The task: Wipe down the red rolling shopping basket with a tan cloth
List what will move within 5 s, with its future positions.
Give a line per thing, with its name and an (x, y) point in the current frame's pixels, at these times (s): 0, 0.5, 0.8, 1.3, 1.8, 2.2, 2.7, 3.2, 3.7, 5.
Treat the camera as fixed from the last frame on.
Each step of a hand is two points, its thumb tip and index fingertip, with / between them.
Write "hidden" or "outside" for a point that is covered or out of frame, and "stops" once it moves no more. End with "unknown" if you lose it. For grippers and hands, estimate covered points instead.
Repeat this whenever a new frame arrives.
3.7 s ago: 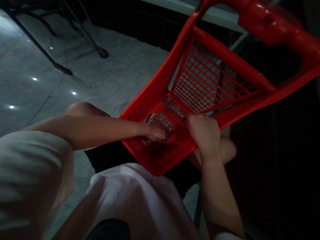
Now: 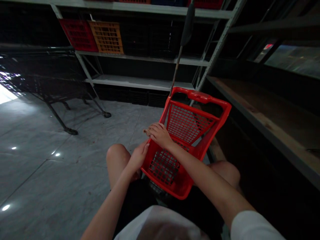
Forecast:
red plastic rolling shopping basket: (182, 140) (184, 138) (187, 134) (198, 132) (197, 129) (198, 130) (202, 128) (196, 128) (198, 127) (198, 125)
tan cloth: (149, 133) (162, 108) (165, 103) (165, 122) (168, 129) (169, 129) (173, 127) (165, 135) (167, 130) (173, 148)
left hand: (149, 143)/(153, 139) (150, 144)/(154, 139) (155, 138)/(159, 135) (168, 129)/(161, 121) (162, 132)/(165, 127) (170, 134)/(170, 126) (169, 133)/(171, 127) (163, 137)/(164, 136) (163, 136)/(166, 127) (168, 147)/(174, 139)
right hand: (150, 134)/(146, 132) (164, 110)/(159, 108) (168, 106)/(165, 104) (167, 124)/(162, 124) (174, 110)/(171, 118) (171, 112)/(172, 115) (176, 112)/(172, 113) (169, 113)/(168, 117) (172, 110)/(171, 115) (164, 113)/(165, 118)

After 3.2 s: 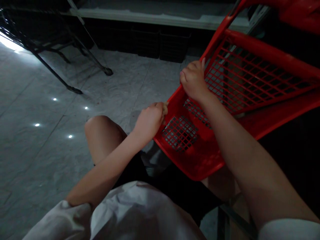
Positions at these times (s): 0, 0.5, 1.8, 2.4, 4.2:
red plastic rolling shopping basket: (220, 103) (225, 101) (227, 99) (231, 99) (236, 122)
tan cloth: (164, 110) (168, 103) (170, 133) (169, 96) (153, 112)
left hand: (160, 114)/(163, 111) (160, 112)/(168, 98) (164, 129)/(175, 119) (163, 95)/(174, 85) unknown
right hand: (179, 70)/(176, 78) (186, 65)/(182, 74) (168, 70)/(172, 80) (181, 64)/(184, 74) (144, 111)/(143, 95)

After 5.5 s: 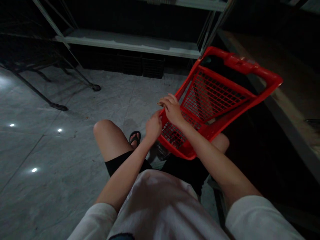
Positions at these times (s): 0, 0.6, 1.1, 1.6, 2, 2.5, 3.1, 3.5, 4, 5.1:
red plastic rolling shopping basket: (202, 110) (193, 104) (180, 95) (169, 88) (158, 89) (149, 84) (146, 86) (144, 85) (142, 81) (139, 80)
tan cloth: (162, 104) (159, 90) (139, 100) (135, 87) (131, 109) (129, 102) (142, 115) (147, 119) hidden (154, 103)
left hand: (160, 118)/(162, 111) (156, 120)/(158, 113) (143, 112)/(145, 105) (142, 120)/(141, 111) (141, 125)/(139, 119) (117, 103)/(116, 97) (129, 76)/(129, 77) (132, 76)/(128, 78) (135, 82)/(130, 79) (136, 92)/(132, 93)
right hand: (166, 103)/(158, 101) (160, 88)/(156, 88) (142, 100)/(134, 98) (135, 86)/(129, 87) (139, 111)/(127, 106) (132, 103)/(121, 100) (152, 123)/(142, 116) (154, 127)/(145, 119) unknown

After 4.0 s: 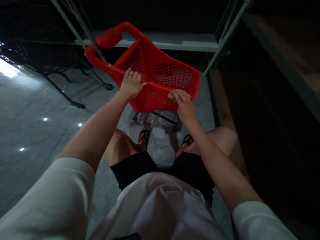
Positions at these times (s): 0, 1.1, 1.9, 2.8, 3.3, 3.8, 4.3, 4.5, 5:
red plastic rolling shopping basket: (153, 80) (150, 82) (151, 78) (150, 79) (149, 79) (149, 79) (145, 76) (145, 79) (147, 77)
tan cloth: hidden (165, 102) (144, 96) (173, 95) (190, 93) (184, 93) (143, 97) (174, 93) (172, 90)
left hand: (145, 81)/(140, 78) (146, 92)/(142, 93) (152, 80)/(145, 87) unknown

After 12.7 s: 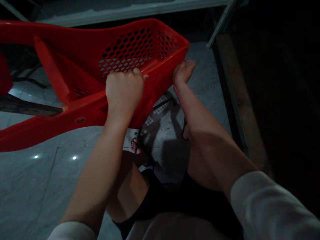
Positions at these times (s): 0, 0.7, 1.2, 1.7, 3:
red plastic rolling shopping basket: (105, 73) (98, 80) (98, 79) (101, 77) (98, 78)
tan cloth: (178, 71) hidden hidden hidden (166, 48)
left hand: (146, 75)/(140, 80) (143, 72)/(138, 77) (143, 73)/(139, 78) (145, 74)/(141, 78) (145, 84)/(141, 89)

